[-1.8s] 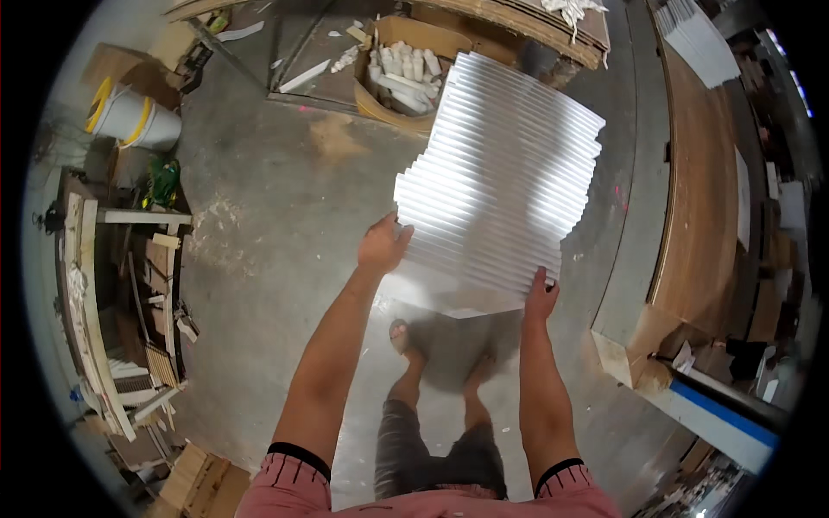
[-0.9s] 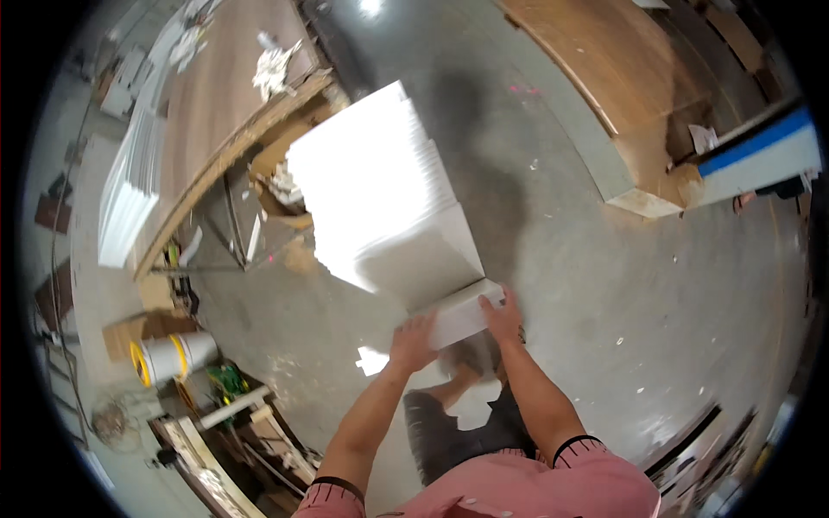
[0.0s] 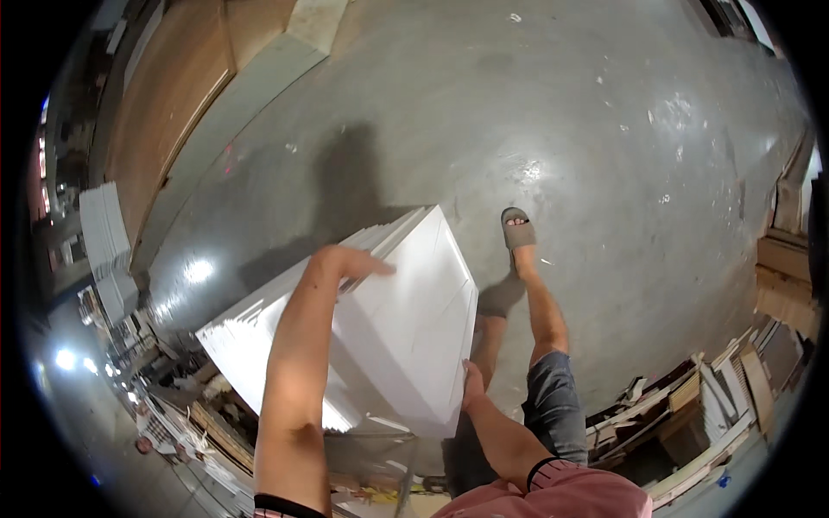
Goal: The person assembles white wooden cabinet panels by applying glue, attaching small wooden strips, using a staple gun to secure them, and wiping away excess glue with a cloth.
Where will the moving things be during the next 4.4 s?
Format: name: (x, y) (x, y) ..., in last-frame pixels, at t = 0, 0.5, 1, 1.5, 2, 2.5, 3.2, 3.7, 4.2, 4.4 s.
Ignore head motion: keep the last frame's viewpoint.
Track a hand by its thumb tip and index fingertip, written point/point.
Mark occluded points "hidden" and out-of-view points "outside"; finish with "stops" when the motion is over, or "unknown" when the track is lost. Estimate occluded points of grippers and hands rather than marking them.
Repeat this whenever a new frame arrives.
stack of white cabinet panels: (412, 324) (436, 321) (161, 249) (64, 256) (77, 292) (117, 366) (159, 407) (169, 416) (172, 418) (167, 424)
left hand: (392, 272)/(364, 261) (359, 331)/(353, 309) (236, 443)/(224, 388) (93, 314)/(104, 298) (96, 329)/(106, 328) (135, 387)/(143, 385) (183, 428)/(185, 421) (198, 433)/(208, 438) (206, 435)/(216, 445) (170, 407)/(174, 417)
right hand: (464, 359)/(446, 361) (515, 344)/(496, 349) (432, 74)/(422, 120) (109, 114)/(134, 123) (89, 212)/(102, 213) (109, 309)/(119, 307) (144, 369)/(150, 369) (156, 383)/(162, 381) (161, 389)/(169, 388) (160, 394)/(167, 386)

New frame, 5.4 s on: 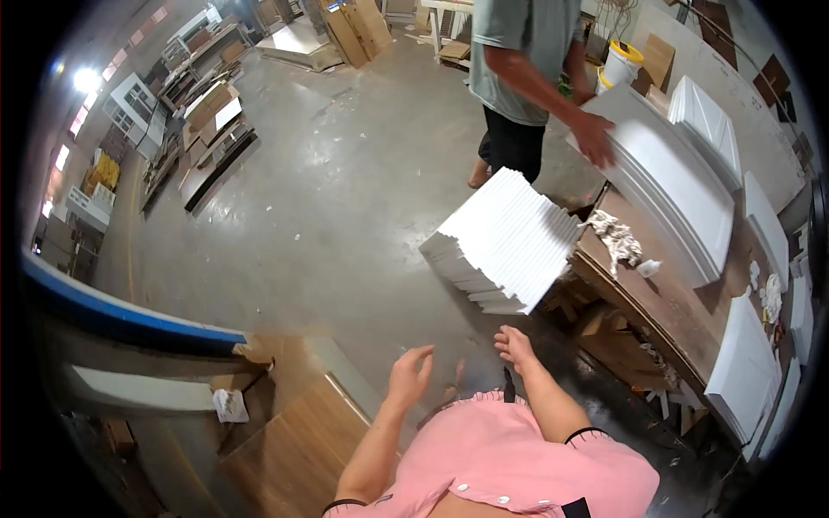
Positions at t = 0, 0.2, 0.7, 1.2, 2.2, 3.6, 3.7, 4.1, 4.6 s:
stack of white cabinet panels: hidden hidden hidden (475, 212) (435, 183) (389, 245) (375, 277) (400, 421) outside
left hand: (432, 358)/(432, 347) (402, 300)/(403, 291) (421, 173)/(424, 171) (514, 183)/(526, 178) (461, 157)/(468, 164) (448, 162)/(457, 188) (450, 192)/(456, 217) (480, 314)/(487, 332) (558, 508)/outside
right hand: (504, 328)/(499, 329) (486, 292)/(480, 298) (469, 248)/(454, 263) (456, 252)/(449, 258) (405, 210)/(406, 214) (289, 286)/(312, 303) (280, 305)/(302, 323) (279, 407)/(309, 432) outside

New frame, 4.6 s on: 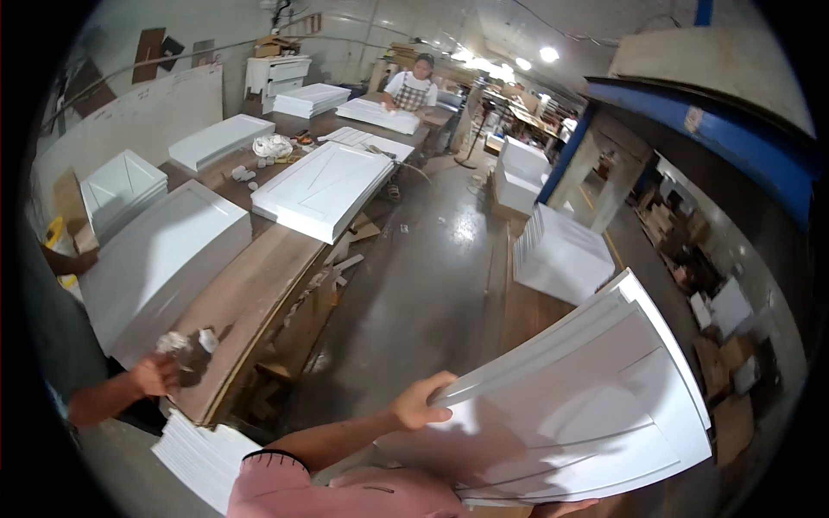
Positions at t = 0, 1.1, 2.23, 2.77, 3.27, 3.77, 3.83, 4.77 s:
stack of white cabinet panels: (570, 414) (439, 140) (338, 173) (338, 170) (336, 179) (349, 170) (352, 171) hidden
left hand: (451, 413)/(462, 387) (433, 186)/(427, 185) (382, 189)/(379, 200) (349, 228)/(330, 242) (321, 258)/(311, 266) (348, 239)/(339, 241) (359, 244)/(352, 248) (288, 190)/(277, 210)
right hand: (601, 489)/(597, 464) (482, 118)/(473, 126) (290, 140)/(283, 150) (370, 142)/(363, 149) (390, 158)/(380, 159) (395, 155)/(388, 153) (399, 154)/(393, 152) (373, 134)/(369, 136)

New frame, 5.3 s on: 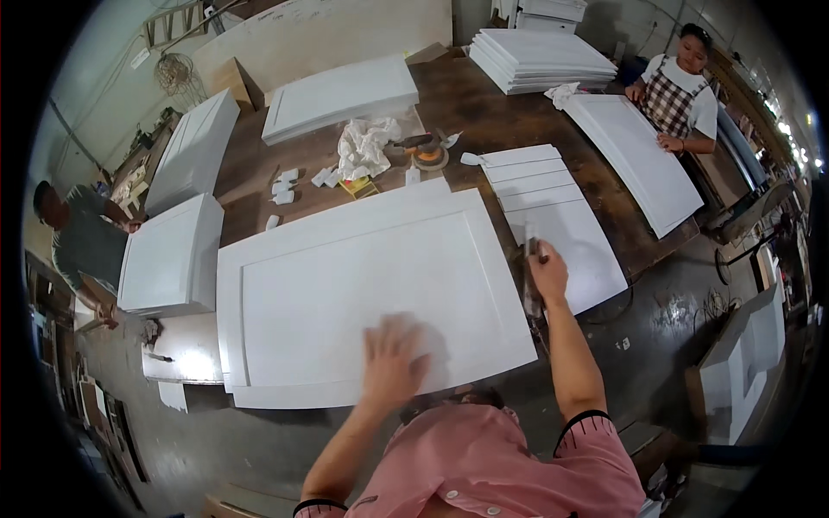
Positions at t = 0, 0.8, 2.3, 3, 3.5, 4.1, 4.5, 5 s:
patterned template with wooden handle: (534, 259) (477, 271) (487, 268) (474, 282) (480, 282) stops
white wooden strip: hidden hidden (510, 272) (440, 287) (442, 283) (444, 287) (440, 283) (448, 288)
left hand: (426, 359)/(415, 329) (426, 354)/(424, 331) (532, 294)/(517, 270) (460, 295)/(427, 291) (455, 283)/(427, 278) (456, 310)/(443, 284) (452, 305)/(440, 279) (452, 307)/(444, 250)
right hand: (532, 255)/(539, 240) (476, 275)/(472, 245) (551, 339)/(532, 302) (467, 272)/(456, 255) (473, 270)/(458, 260) (476, 276)/(462, 264) (474, 269)/(463, 255) (478, 278)/(467, 260)

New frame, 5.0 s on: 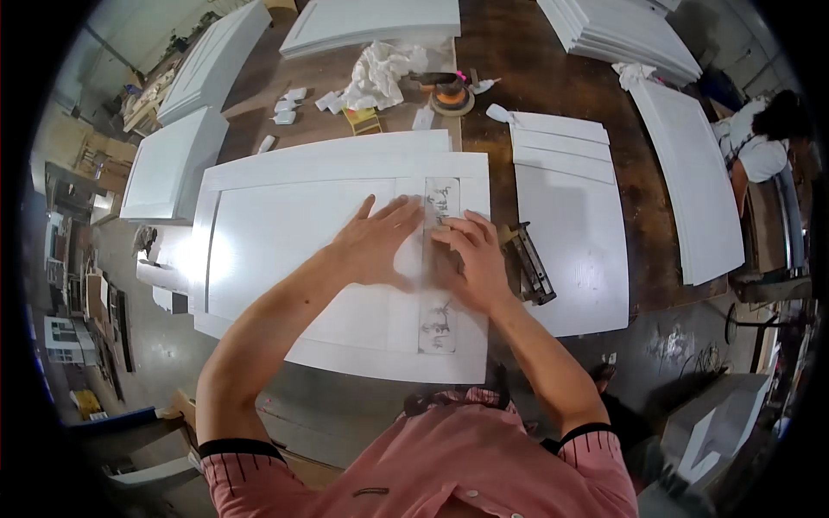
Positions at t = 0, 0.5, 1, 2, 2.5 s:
yellow and black staple gun: (525, 262) (523, 261) (536, 264) (445, 189) (480, 298)
left hand: (405, 286)/(417, 216) (398, 284)/(386, 204) (411, 273)/(391, 202) unknown
right hand: (446, 261)/(437, 238) (487, 257)/(486, 230) (526, 241)/(541, 197) (417, 184)/(420, 174) (471, 328)/(460, 257)

